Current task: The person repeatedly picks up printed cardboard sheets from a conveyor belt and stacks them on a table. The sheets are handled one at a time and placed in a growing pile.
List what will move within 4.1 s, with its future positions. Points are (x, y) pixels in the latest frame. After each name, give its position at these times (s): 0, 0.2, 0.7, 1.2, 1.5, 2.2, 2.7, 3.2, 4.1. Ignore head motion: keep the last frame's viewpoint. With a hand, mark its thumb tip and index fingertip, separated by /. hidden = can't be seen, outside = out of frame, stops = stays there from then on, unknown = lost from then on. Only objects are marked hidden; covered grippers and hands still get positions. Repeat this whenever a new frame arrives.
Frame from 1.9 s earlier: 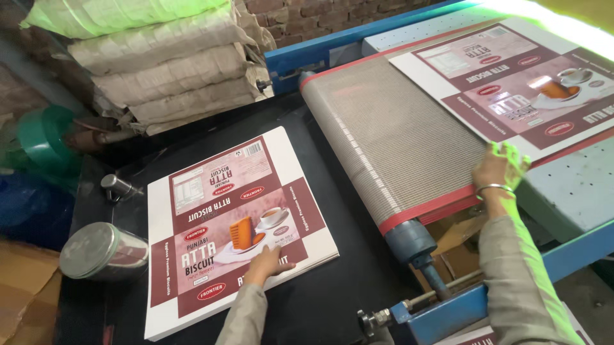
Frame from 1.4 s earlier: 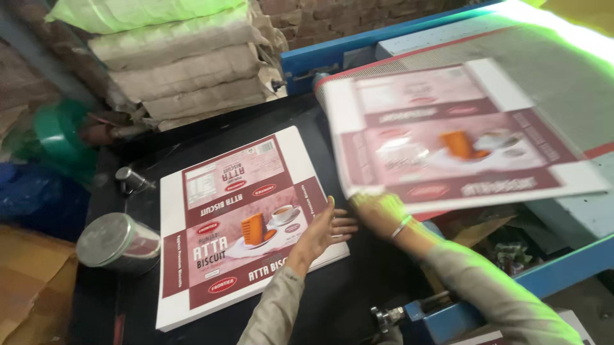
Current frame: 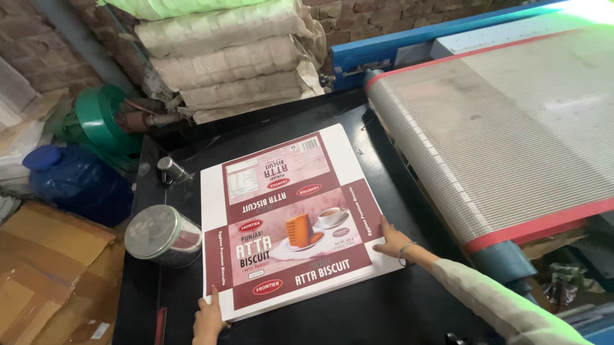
printed biscuit carton sheet: hidden hidden outside outside outside outside outside (603, 162) (287, 217)
left hand: (230, 327)/(214, 283) (236, 331)/(217, 283) (326, 310)/(307, 267) (329, 313)/(306, 268) (328, 314)/(307, 270) (329, 309)/(309, 280) (328, 305)/(311, 285) (374, 231)/(386, 237) (234, 320)/(204, 289)
right hand: (374, 249)/(383, 213) (375, 244)/(381, 206) (501, 191)/(516, 161) (502, 191)/(517, 164) (499, 194)/(511, 166) (504, 192)/(511, 171) (579, 186)/(599, 167) (416, 238)/(413, 229) (359, 281)/(341, 266)

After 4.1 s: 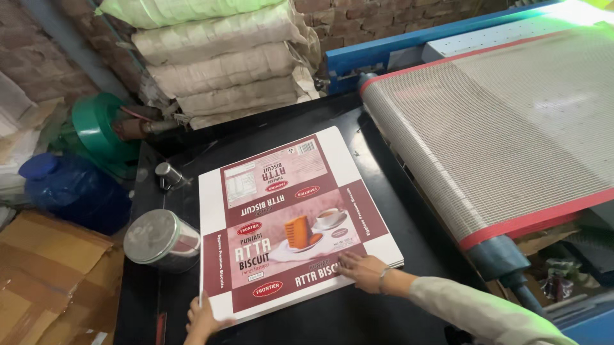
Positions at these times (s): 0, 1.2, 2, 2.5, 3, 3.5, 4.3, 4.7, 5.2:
printed biscuit carton sheet: hidden outside outside outside outside (564, 144) (284, 216) stops
left hand: (233, 318)/(202, 288) (330, 293)/(308, 266) (327, 297)/(308, 264) (324, 297)/(309, 267) (405, 229)/(395, 217) (405, 205)/(412, 214) (219, 295)/(201, 286) (223, 325)/(208, 284) (251, 322)/(231, 279)
right hand: (357, 278)/(339, 263) (512, 189)/(522, 162) (487, 198)/(489, 173) (506, 189)/(523, 163) (564, 182)/(594, 159) (429, 225)/(424, 216) (366, 273)/(348, 258) (375, 248)/(380, 217) (383, 232)/(379, 199)

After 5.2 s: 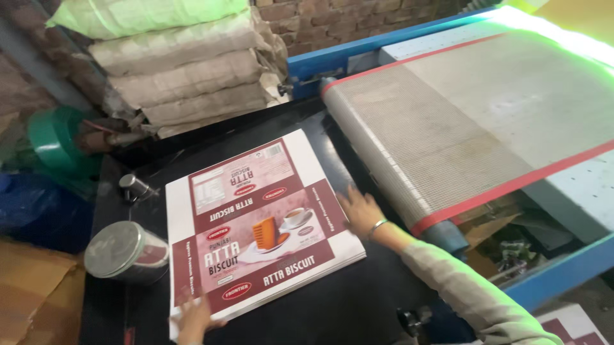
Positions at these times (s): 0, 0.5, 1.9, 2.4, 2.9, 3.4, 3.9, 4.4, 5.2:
printed biscuit carton sheet: hidden outside outside (572, 83) (375, 155) (260, 216) (252, 216) stops
left hand: (226, 326)/(204, 285) (297, 293)/(276, 276) (297, 295)/(276, 279) (335, 261)/(326, 253) (283, 242)/(281, 226) (187, 292)/(173, 290) (195, 338)/(186, 290) (208, 329)/(186, 293) (279, 289)/(278, 283)
right hand: (347, 224)/(342, 193) (434, 175)/(439, 154) (504, 164)/(531, 141) (527, 156)/(529, 156) (351, 249)/(337, 233) (342, 259)/(326, 246) (356, 263)/(337, 223) (351, 234)/(340, 195) (442, 174)/(455, 145)

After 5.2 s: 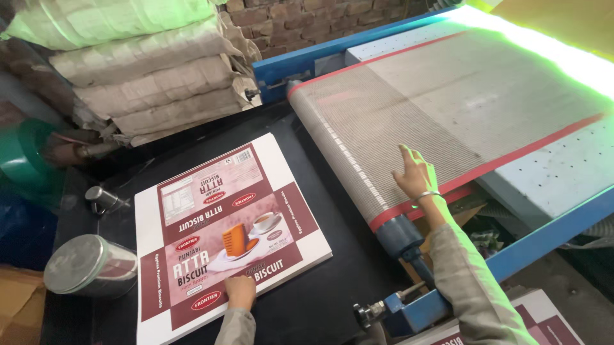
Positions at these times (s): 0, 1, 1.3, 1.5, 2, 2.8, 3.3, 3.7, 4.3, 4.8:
printed biscuit carton sheet: hidden (547, 69) (547, 69) (547, 69) (547, 69) (475, 80) (310, 160) (221, 221) (217, 224) (222, 226)
left hand: (248, 297)/(247, 292) (248, 288)/(244, 288) (248, 288)/(243, 289) (247, 287)/(243, 287) (247, 286)/(249, 285) (290, 264)/(285, 263) (230, 273)/(236, 249) (155, 309)/(151, 305) outside/(153, 308) (202, 335)/(181, 291)
right hand: (393, 172)/(402, 144) (393, 176)/(400, 149) (390, 178)/(395, 150) (388, 180)/(391, 153) (402, 171)/(408, 148) (465, 151)/(467, 153) (306, 247)/(287, 232) (301, 260)/(287, 251) (313, 245)/(312, 214) (334, 193)/(327, 164)

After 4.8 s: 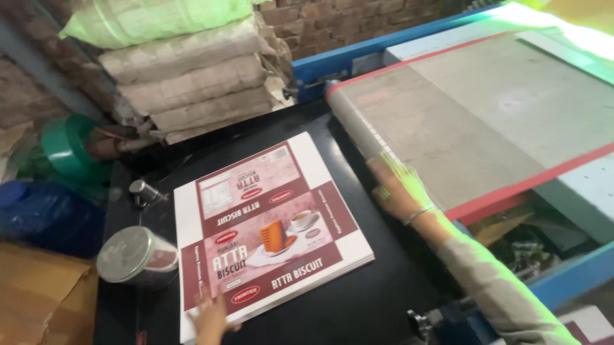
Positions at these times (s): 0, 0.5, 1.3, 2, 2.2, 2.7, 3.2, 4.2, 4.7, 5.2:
printed biscuit carton sheet: (580, 48) (580, 48) (580, 48) (513, 112) (421, 148) (264, 217) (255, 219) stops
left hand: (239, 329)/(218, 284) (291, 313)/(275, 287) (289, 313)/(281, 300) (347, 246)/(351, 259) (330, 234)/(339, 231) (193, 307)/(191, 298) (207, 344)/(183, 305) (310, 302)/(293, 279) (303, 281)/(301, 281) (302, 282)/(299, 283)
right hand: (380, 195)/(374, 164) (462, 173)/(472, 151) (489, 168)/(495, 152) (422, 182)/(422, 180) (355, 256)/(344, 240) (351, 251)/(336, 238) (347, 253)/(346, 226) (458, 168)/(465, 145) (446, 170)/(452, 148) (444, 173)/(448, 151)

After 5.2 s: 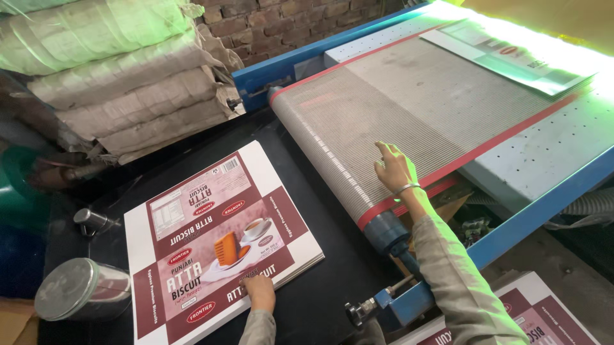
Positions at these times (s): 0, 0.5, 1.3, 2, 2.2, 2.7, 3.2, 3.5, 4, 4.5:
printed biscuit carton sheet: (513, 51) (513, 51) (454, 70) (323, 150) (255, 184) (193, 228) (203, 234) (204, 232) (206, 237) (206, 237)
left hand: (262, 287)/(260, 288) (262, 290)/(258, 290) (265, 308)/(247, 288) (262, 241)/(268, 234) (186, 295)/(190, 279) (142, 330)/(139, 322) outside/(131, 328) outside/(146, 318) outside/(157, 316) (273, 316)/(247, 290)
right hand: (374, 163)/(376, 142) (375, 168)/(375, 145) (444, 149)/(459, 125) (282, 267)/(267, 255) (297, 245)/(280, 231) (310, 247)/(293, 234) (309, 248)/(307, 223) (310, 251)/(300, 220) (303, 225)/(289, 196) (391, 163)/(400, 137)

